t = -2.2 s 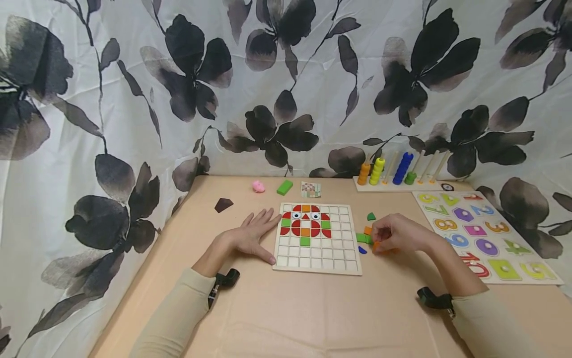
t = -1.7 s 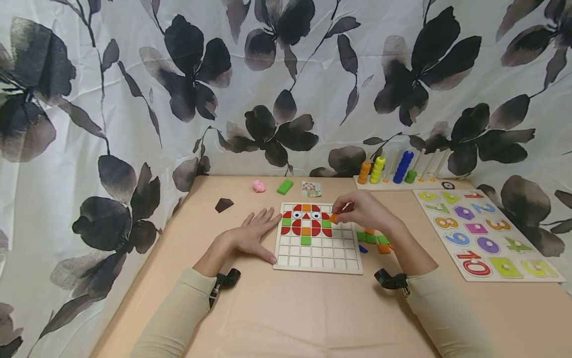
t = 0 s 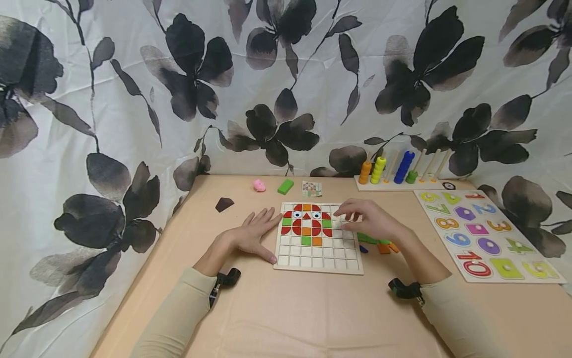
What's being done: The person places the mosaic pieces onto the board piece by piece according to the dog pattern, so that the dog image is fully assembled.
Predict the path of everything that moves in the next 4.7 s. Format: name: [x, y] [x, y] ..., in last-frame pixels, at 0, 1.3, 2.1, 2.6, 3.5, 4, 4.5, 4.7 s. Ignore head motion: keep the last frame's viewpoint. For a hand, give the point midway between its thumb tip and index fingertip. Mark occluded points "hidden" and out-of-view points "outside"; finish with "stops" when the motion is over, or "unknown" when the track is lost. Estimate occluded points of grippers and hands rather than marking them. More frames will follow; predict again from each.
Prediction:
orange square tile: [394, 248] [397, 244] [338, 220] [327, 240] stops
right hand: [338, 223] [393, 245] [335, 221] [324, 239] [331, 226] [367, 210] [372, 218] [374, 218]

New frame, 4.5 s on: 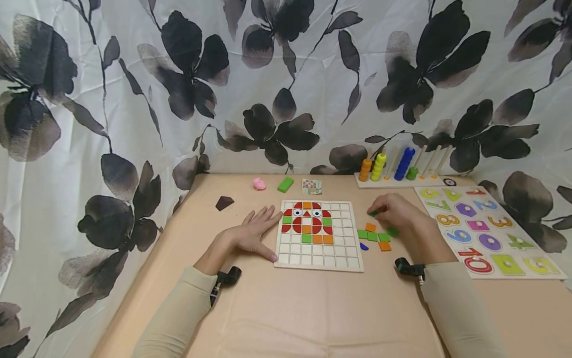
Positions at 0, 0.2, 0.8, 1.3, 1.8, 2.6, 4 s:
dark green quarter-circle tile: [374, 213] [377, 213] [365, 208] [339, 235] [337, 240] stops
blue quarter-circle tile: [364, 247] [364, 247] [364, 247] [364, 247] [364, 247] [362, 246] [348, 243]
right hand: [372, 215] [375, 216] [364, 208] [337, 235] [334, 241] [362, 249] [347, 246]

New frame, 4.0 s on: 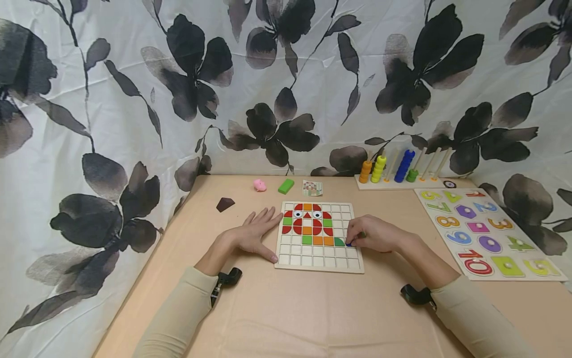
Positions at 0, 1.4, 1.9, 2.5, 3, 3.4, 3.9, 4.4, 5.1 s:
green square tile: hidden [393, 234] [344, 221] [307, 248] stops
right hand: [348, 246] [390, 235] [339, 228] [302, 255] [300, 254] [302, 252] [357, 226] [382, 242] [381, 240]

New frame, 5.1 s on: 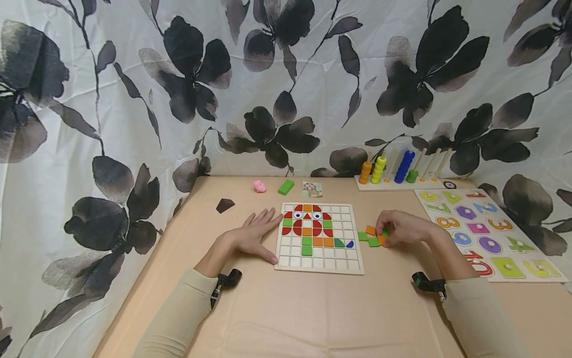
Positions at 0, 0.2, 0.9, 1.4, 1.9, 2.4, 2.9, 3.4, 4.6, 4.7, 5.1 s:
orange square tile: [382, 240] [378, 230] [318, 248] stops
orange square tile: [371, 231] [371, 231] [371, 231] [371, 231] [371, 231] [371, 231] [372, 227] [343, 221] [328, 250] stops
right hand: [381, 242] [378, 237] [315, 249] [313, 251] [319, 240] [367, 222] [370, 228] [343, 220] [324, 251] [324, 252] [344, 229]

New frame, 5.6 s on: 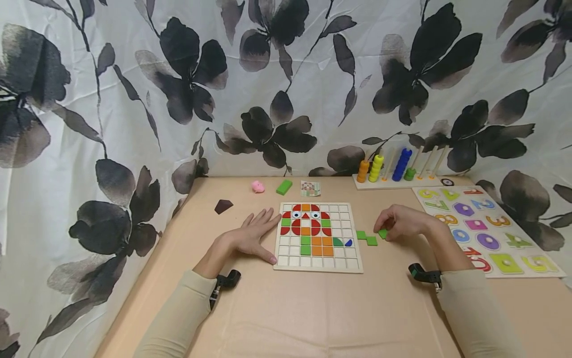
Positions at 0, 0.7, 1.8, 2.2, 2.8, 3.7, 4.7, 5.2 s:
green square tile: [382, 234] [376, 216] [338, 251] stops
green square tile: [361, 235] [361, 235] [361, 235] [361, 235] [361, 235] [362, 230] [308, 237] [304, 259]
right hand: [381, 237] [374, 218] [335, 250] [334, 251] [349, 220] [361, 231] [307, 236] [298, 260]

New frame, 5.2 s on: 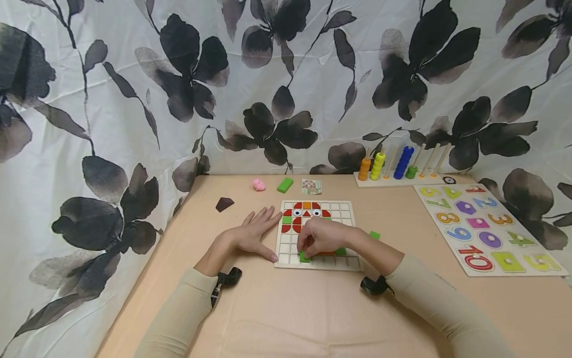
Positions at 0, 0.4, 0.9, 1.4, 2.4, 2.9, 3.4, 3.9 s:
green square tile: [374, 236] [374, 236] [374, 236] [374, 236] [374, 233] [367, 230] [344, 244] [342, 260]
right hand: [299, 258] [300, 261] [299, 261] [332, 230] [373, 235] [366, 228] [345, 242] [338, 258]

